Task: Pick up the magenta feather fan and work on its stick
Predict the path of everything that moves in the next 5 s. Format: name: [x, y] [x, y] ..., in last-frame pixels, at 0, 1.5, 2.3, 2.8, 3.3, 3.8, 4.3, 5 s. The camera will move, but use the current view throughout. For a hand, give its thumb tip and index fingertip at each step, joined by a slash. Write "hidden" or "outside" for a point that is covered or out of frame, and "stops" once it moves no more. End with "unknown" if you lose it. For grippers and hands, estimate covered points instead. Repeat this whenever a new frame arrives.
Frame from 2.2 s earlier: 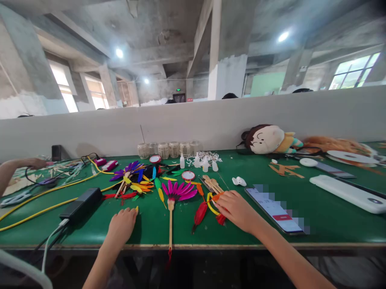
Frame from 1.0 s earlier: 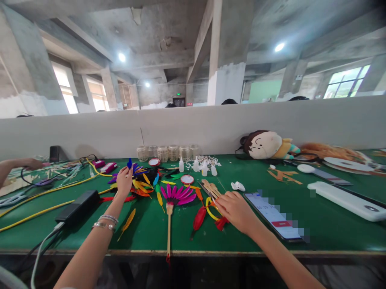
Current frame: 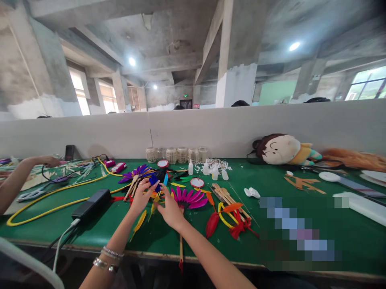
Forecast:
orange feather: hidden [152, 194] [154, 188] [144, 175] [141, 180] [150, 196] stops
red feather: hidden hidden hidden hidden [150, 185] [156, 176] [153, 181] [155, 179]

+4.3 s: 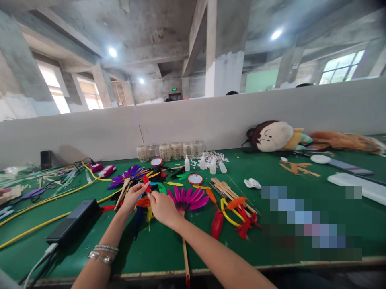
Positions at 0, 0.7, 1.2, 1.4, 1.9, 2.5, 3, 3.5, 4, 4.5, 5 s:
magenta feather fan with wooden stick: [182, 209] [182, 209] [182, 209] [182, 209] [182, 209] [182, 209] [182, 209] [182, 209] [182, 209] [182, 211] [192, 193]
red feather: [147, 184] [148, 182] [155, 189] [155, 192] [142, 190] [146, 192] [150, 202] [147, 193] [147, 191] [148, 193] [165, 205]
right hand: [150, 195]/[150, 201] [150, 198]/[151, 201] [158, 201]/[163, 212] [161, 199]/[169, 215] [150, 209]/[149, 221] [150, 215]/[154, 220] [154, 224]/[159, 229] [159, 229]/[160, 233] [180, 265]/[195, 271] [181, 238]/[187, 244] [201, 223]/[201, 229]

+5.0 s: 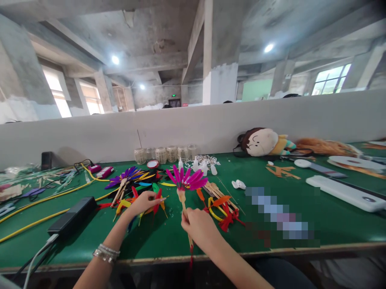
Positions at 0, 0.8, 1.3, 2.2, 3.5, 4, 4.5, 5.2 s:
magenta feather fan with wooden stick: [182, 191] [178, 187] [176, 190] [176, 190] [172, 193] stops
left hand: [162, 201]/[156, 203] [176, 182]/[183, 184] [178, 187]/[184, 189] [178, 185]/[183, 187] [176, 184]/[178, 182] [169, 178]/[174, 174] [171, 179]/[172, 173] [162, 176]/[167, 172]

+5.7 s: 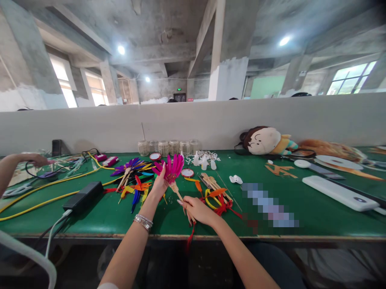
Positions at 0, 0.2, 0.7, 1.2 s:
magenta feather fan with wooden stick: [173, 182] [172, 182] [173, 182] [179, 174]
left hand: [166, 166]/[170, 163] [170, 169]/[171, 165] [173, 170]/[177, 166] [179, 174]/[184, 173]
right hand: [179, 201]/[186, 209] [179, 201]/[186, 209] [180, 201]/[185, 210] [184, 191]/[189, 199]

